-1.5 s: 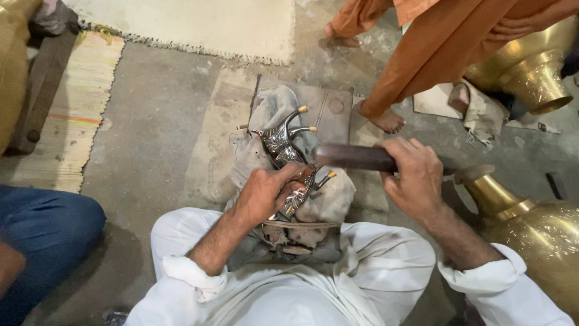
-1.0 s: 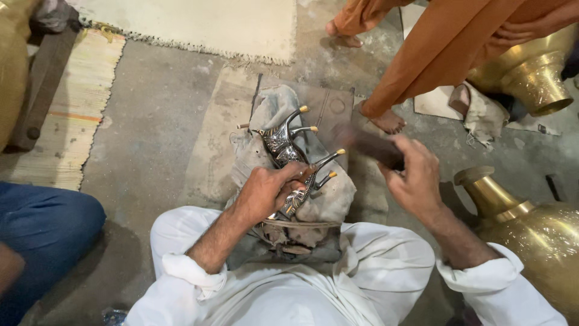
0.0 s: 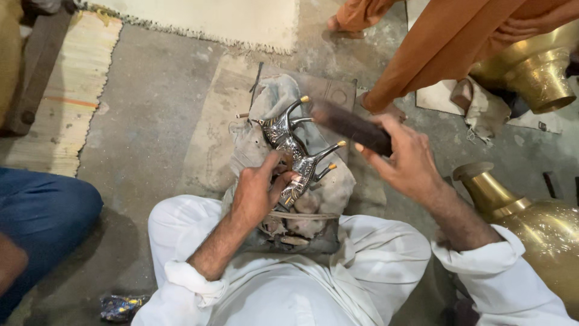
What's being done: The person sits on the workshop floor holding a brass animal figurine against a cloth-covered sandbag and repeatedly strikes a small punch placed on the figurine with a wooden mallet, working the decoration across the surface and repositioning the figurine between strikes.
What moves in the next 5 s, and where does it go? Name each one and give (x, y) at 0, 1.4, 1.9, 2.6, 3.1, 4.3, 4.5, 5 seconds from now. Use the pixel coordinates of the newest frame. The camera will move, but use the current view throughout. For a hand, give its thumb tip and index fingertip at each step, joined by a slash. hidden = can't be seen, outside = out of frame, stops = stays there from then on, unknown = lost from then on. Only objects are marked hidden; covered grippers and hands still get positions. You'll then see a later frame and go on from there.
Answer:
dark wooden mallet stick: (371, 136) (361, 116) (358, 117) (366, 137) (365, 112) (353, 122) (344, 111) (337, 101)
small metal punch: (286, 161) (290, 159) (287, 159) (290, 167) (285, 164) (275, 171) stops
left hand: (294, 174)/(287, 157) (295, 173)/(286, 152) (290, 174)/(282, 155) (291, 179)/(288, 159) (286, 178)/(281, 170) (285, 176)/(271, 169) (286, 176)/(274, 169) (287, 176)/(275, 166)
right hand: (362, 151)/(370, 125) (367, 130)/(366, 109) (366, 129)/(360, 108) (369, 145)/(360, 127) (363, 131)/(370, 113) (350, 136)/(334, 115) (349, 125)/(339, 103) (349, 117)/(345, 93)

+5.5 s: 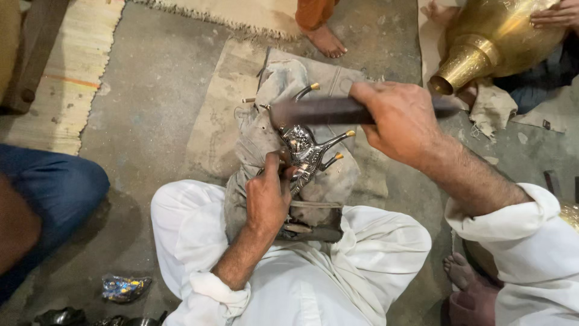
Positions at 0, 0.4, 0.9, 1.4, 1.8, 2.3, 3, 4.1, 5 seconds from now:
dark wooden mallet stick: (362, 110) (363, 112) (355, 107) (364, 118) (377, 124) (361, 118) (365, 130) (366, 154) (392, 160)
small metal punch: (284, 160) (286, 162) (286, 161) (289, 161) (282, 168) (287, 167) (290, 169) (283, 157) (307, 173)
left hand: (288, 169)/(280, 159) (290, 171)/(281, 161) (288, 172)/(283, 159) (287, 174)/(283, 160) (287, 178)/(284, 164) (289, 176)/(282, 165) (288, 180)/(286, 165) (288, 171)/(283, 151) (288, 179)/(306, 169)
right hand: (362, 117)/(358, 104) (365, 123)/(358, 104) (364, 123)/(365, 103) (368, 126)/(365, 109) (375, 132)/(365, 116) (368, 129)/(364, 106) (374, 138)/(371, 121) (365, 171)/(374, 160) (381, 169)/(390, 147)

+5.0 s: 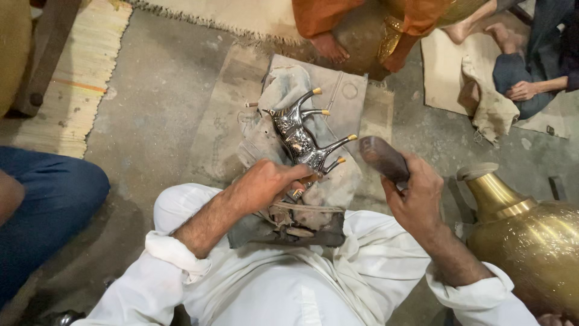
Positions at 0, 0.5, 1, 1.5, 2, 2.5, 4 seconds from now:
dark wooden mallet stick: (394, 166) (417, 169) (393, 179) (375, 188) (373, 183) (352, 137) (351, 88)
small metal punch: (309, 178) (314, 180) (315, 181) (292, 146) (286, 143) stops
left hand: (290, 184)/(308, 174) (291, 189)/(315, 176) (294, 189)/(316, 176) (300, 164)/(295, 142) (297, 157)/(287, 141) (292, 156)/(279, 146) (297, 158)/(284, 145)
right hand: (383, 175)/(392, 153) (389, 173)/(402, 162) (390, 182)/(393, 165) (360, 203)/(362, 193) (360, 199)/(364, 185) (351, 153)/(346, 128) (354, 106)/(343, 83)

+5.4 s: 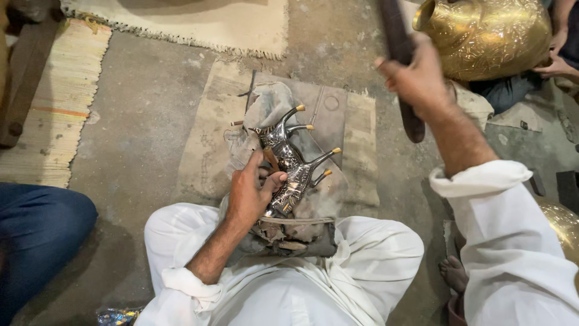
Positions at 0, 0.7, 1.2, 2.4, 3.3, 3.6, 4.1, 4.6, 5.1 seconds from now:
dark wooden mallet stick: (402, 63) (352, 122) (353, 123) (354, 127) (355, 131) (350, 126) (350, 120) (347, 120) (357, 135)
small metal punch: (271, 158) (271, 157) (274, 156) (281, 158) (280, 159) (281, 160) (280, 161) (282, 162) (283, 165)
right hand: (381, 63)/(398, 46) (343, 132)/(323, 113) (350, 131)/(333, 114) (354, 136)/(342, 118) (353, 139)/(341, 121) (355, 140)/(343, 120) (354, 133)/(340, 113) (354, 138)/(343, 121) (356, 143)/(344, 126)

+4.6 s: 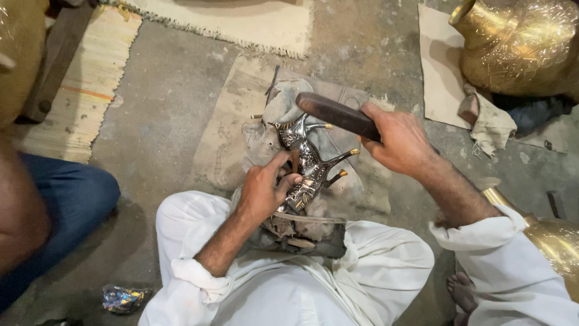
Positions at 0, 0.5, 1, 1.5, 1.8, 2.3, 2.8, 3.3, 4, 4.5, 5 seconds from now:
dark wooden mallet stick: (364, 124) (372, 140) (365, 132) (367, 133) (375, 152) (369, 184) (375, 188) (406, 174) (409, 170) (407, 157) (411, 166)
small metal punch: (294, 161) (295, 164) (295, 168) (295, 169) (293, 169) (296, 154) (317, 169) (320, 170) (316, 165) (321, 169) (312, 163)
left hand: (301, 177)/(293, 157) (300, 180)/(292, 160) (298, 184)/(292, 164) (299, 183)/(295, 163) (297, 185)/(292, 164) (303, 173)/(299, 154) (316, 182)/(319, 162) (305, 180)/(320, 168) (316, 179)/(319, 161) (315, 180)/(319, 162) (312, 176)/(316, 157)
right hand: (369, 144)/(359, 125) (370, 148)/(360, 131) (372, 148)/(363, 130) (372, 148)/(370, 130) (376, 160)/(364, 142) (355, 199)/(357, 190) (370, 204)/(378, 189) (403, 178)/(403, 160) (405, 175)/(408, 155) (405, 165)/(401, 144) (406, 174)/(403, 151)

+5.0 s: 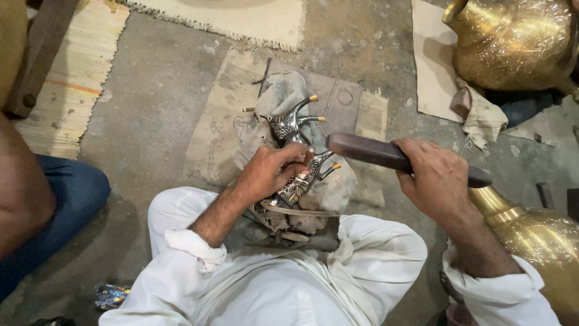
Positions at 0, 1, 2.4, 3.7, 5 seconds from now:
dark wooden mallet stick: (405, 159) (400, 165) (401, 144) (399, 159) (405, 147)
right hand: (400, 168)/(397, 145) (387, 174)/(387, 151) (396, 150)/(396, 130) (394, 169)/(390, 148) (400, 152)/(394, 130)

